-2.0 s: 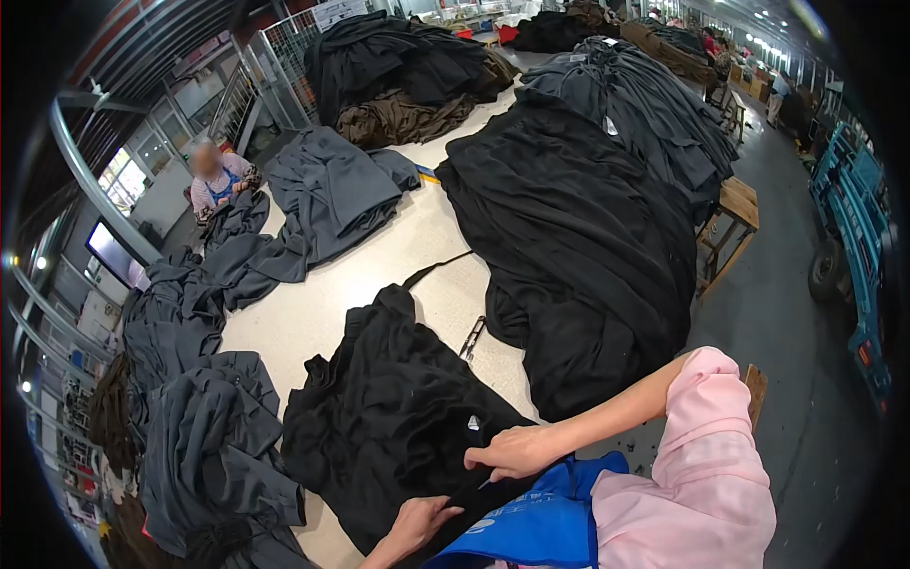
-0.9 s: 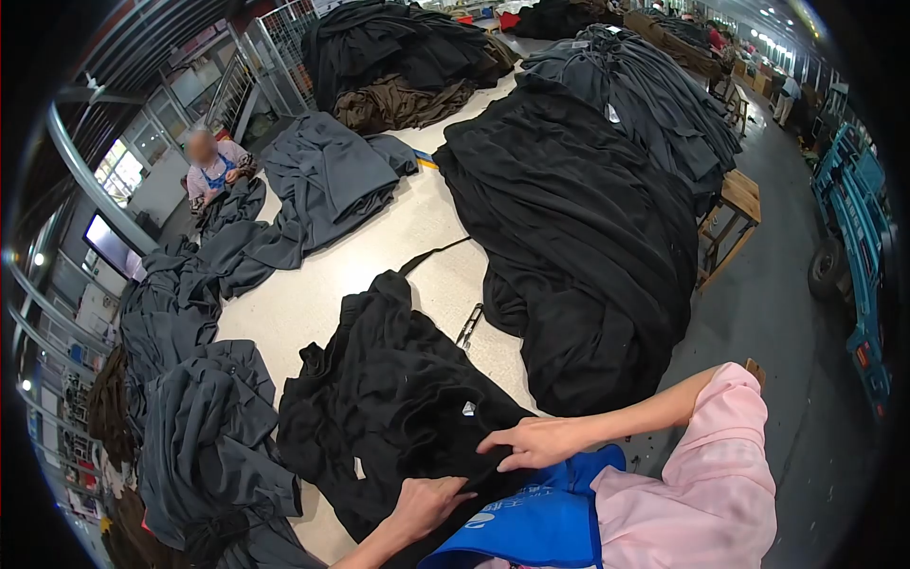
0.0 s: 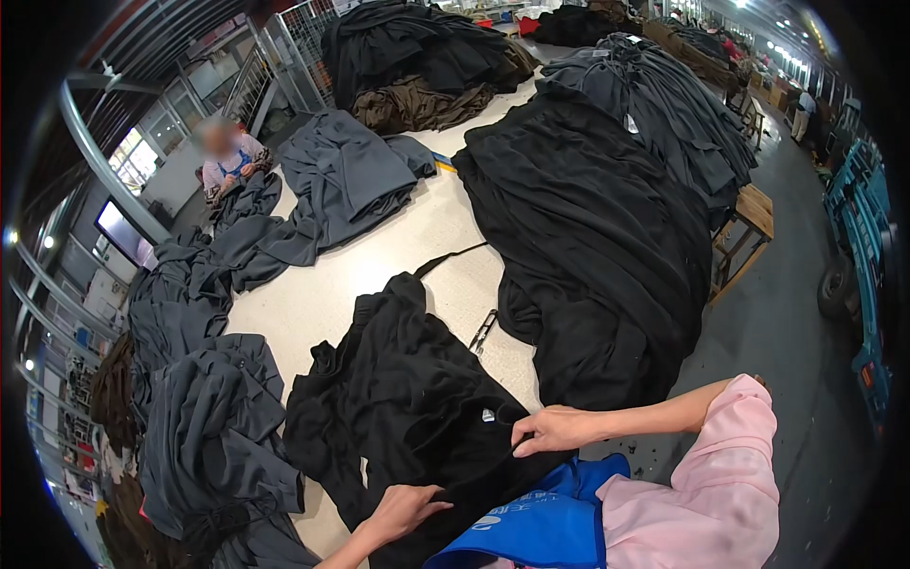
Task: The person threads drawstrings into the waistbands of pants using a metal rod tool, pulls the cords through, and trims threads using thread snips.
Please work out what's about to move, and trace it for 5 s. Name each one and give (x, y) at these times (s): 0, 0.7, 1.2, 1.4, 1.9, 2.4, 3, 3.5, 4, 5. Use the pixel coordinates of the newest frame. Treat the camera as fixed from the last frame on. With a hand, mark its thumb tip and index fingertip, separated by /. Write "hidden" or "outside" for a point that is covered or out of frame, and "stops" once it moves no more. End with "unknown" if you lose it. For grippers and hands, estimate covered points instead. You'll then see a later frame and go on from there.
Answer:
black pants: (409, 420) (408, 420) (407, 416) (403, 419) (382, 448) (369, 451) (392, 410) (407, 418) (407, 418) (393, 420)
black drawstring: hidden hidden hidden hidden hidden (244, 515) (365, 502) (490, 392) (431, 363) (386, 367)
left hand: (448, 507)/(439, 493) (438, 488)/(423, 479) (457, 484)/(431, 484) (449, 476)/(425, 478) (321, 438)/(318, 437) (256, 512)/(264, 518) (490, 447)/(491, 451) (376, 451)/(387, 457) (354, 394)/(354, 383) (440, 459)/(437, 446)
right hand: (517, 457)/(519, 446) (504, 458)/(508, 446) (483, 466)/(488, 456) (492, 441)/(492, 426) (442, 423)/(447, 412) (447, 421)/(446, 410) (462, 441)/(470, 443) (671, 245)/(663, 257) (626, 309)/(616, 311) (477, 418)/(474, 438)

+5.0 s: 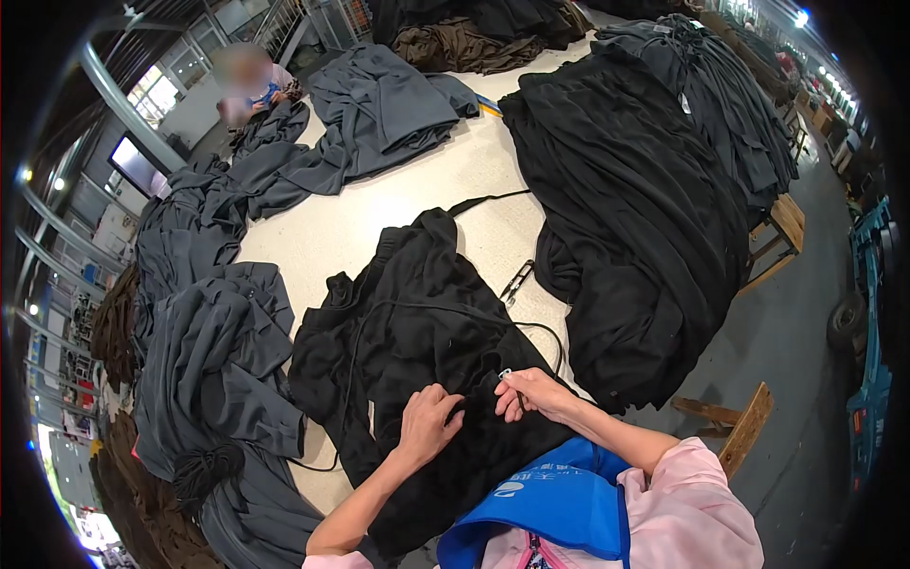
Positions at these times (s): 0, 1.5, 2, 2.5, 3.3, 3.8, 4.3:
black pants: (419, 367) (431, 373) (444, 363) (443, 360) hidden hidden (485, 360)
black drawstring: (419, 306) (372, 340) stops
left hand: (461, 414)/(460, 399) (446, 442)/(451, 428) (432, 453)/(426, 428) (466, 456)/(451, 453) unknown
right hand: (506, 374)/(499, 395) (516, 381)/(510, 352) (530, 408)/(531, 386) (493, 450)/(508, 422) unknown

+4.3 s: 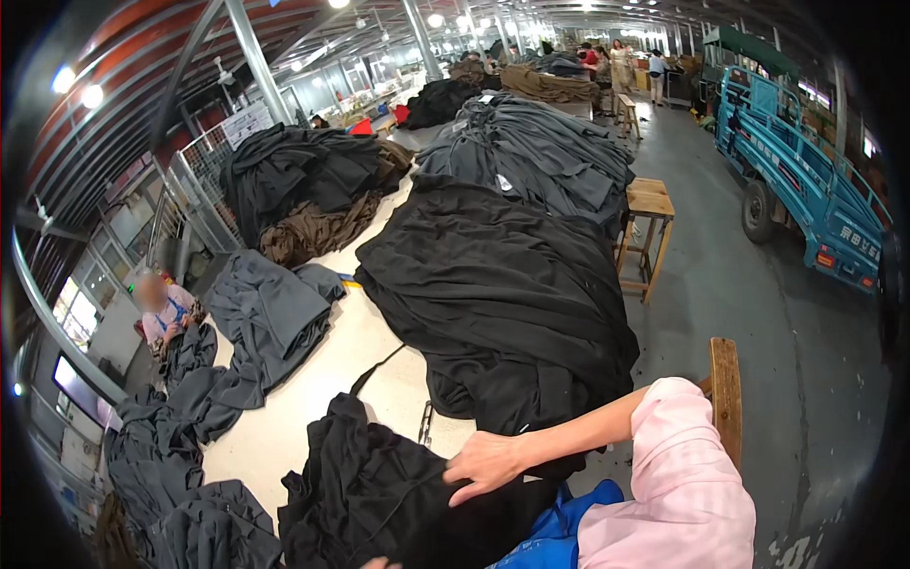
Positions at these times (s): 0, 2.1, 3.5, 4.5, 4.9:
black pants: (387, 498) hidden (360, 535) (399, 500) (371, 537)
black drawstring: (311, 511) (311, 511) (311, 511) (316, 538) (318, 549)

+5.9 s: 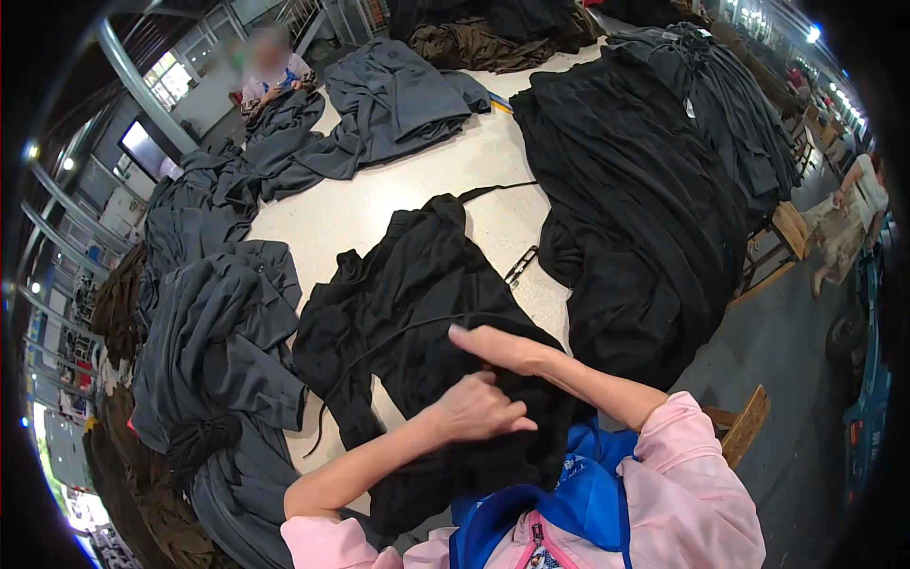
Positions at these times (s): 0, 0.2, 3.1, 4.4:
black pants: (424, 349) (436, 350) hidden (454, 325)
black drawstring: (398, 333) (364, 358) hidden (465, 314)
left hand: (533, 434)/(504, 419) (552, 452)/(524, 437) unknown
right hand: (454, 319)/(476, 354) (489, 255)/(486, 298) unknown

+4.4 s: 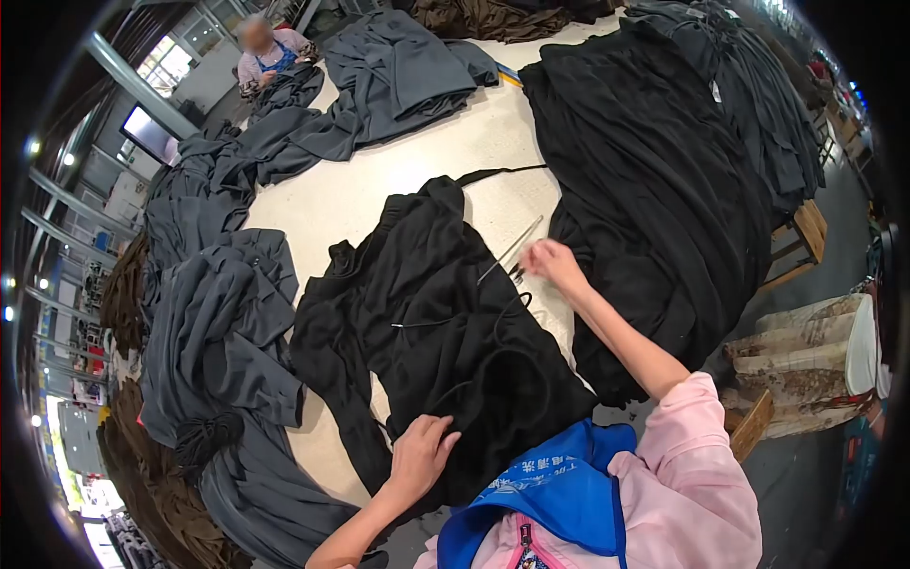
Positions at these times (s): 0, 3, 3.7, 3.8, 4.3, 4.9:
black pants: (441, 349) (606, 386) stops
black drawstring: (462, 317) (513, 225) (458, 308) (463, 304) (450, 316) (511, 398)
left hand: (457, 435)/(451, 423) (363, 287)/(379, 286) (469, 323)/(469, 304) (475, 325)/(476, 307) (470, 333)/(472, 308) (528, 455)/(532, 441)
right hand: (532, 249)/(523, 265) (540, 233)/(521, 240) (497, 332)/(482, 344) (500, 332)/(486, 345) (484, 350)/(480, 349) (523, 422)/(529, 416)

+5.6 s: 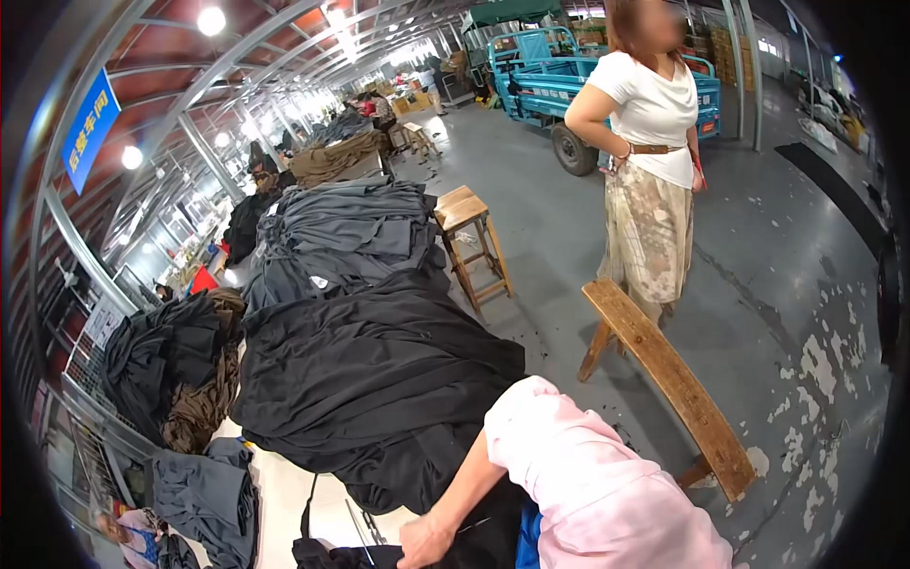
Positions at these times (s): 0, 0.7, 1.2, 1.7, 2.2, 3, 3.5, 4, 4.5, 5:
black pants: (384, 555) outside outside outside outside outside outside outside (359, 392) (333, 412)
black drawstring: (462, 529) (278, 523) outside outside outside outside outside hidden hidden hidden
left hand: (443, 567)/(447, 553) outside outside outside/(199, 550) outside outside outside outside (185, 218)/(179, 207) (220, 414)/(215, 409)
right hand: outside/(415, 560) (177, 441)/(180, 445) (80, 489)/(88, 506) (175, 508)/(185, 523) (209, 557)/outside outside outside (398, 487)/(378, 458) (290, 19)/outside (250, 304)/(236, 307)

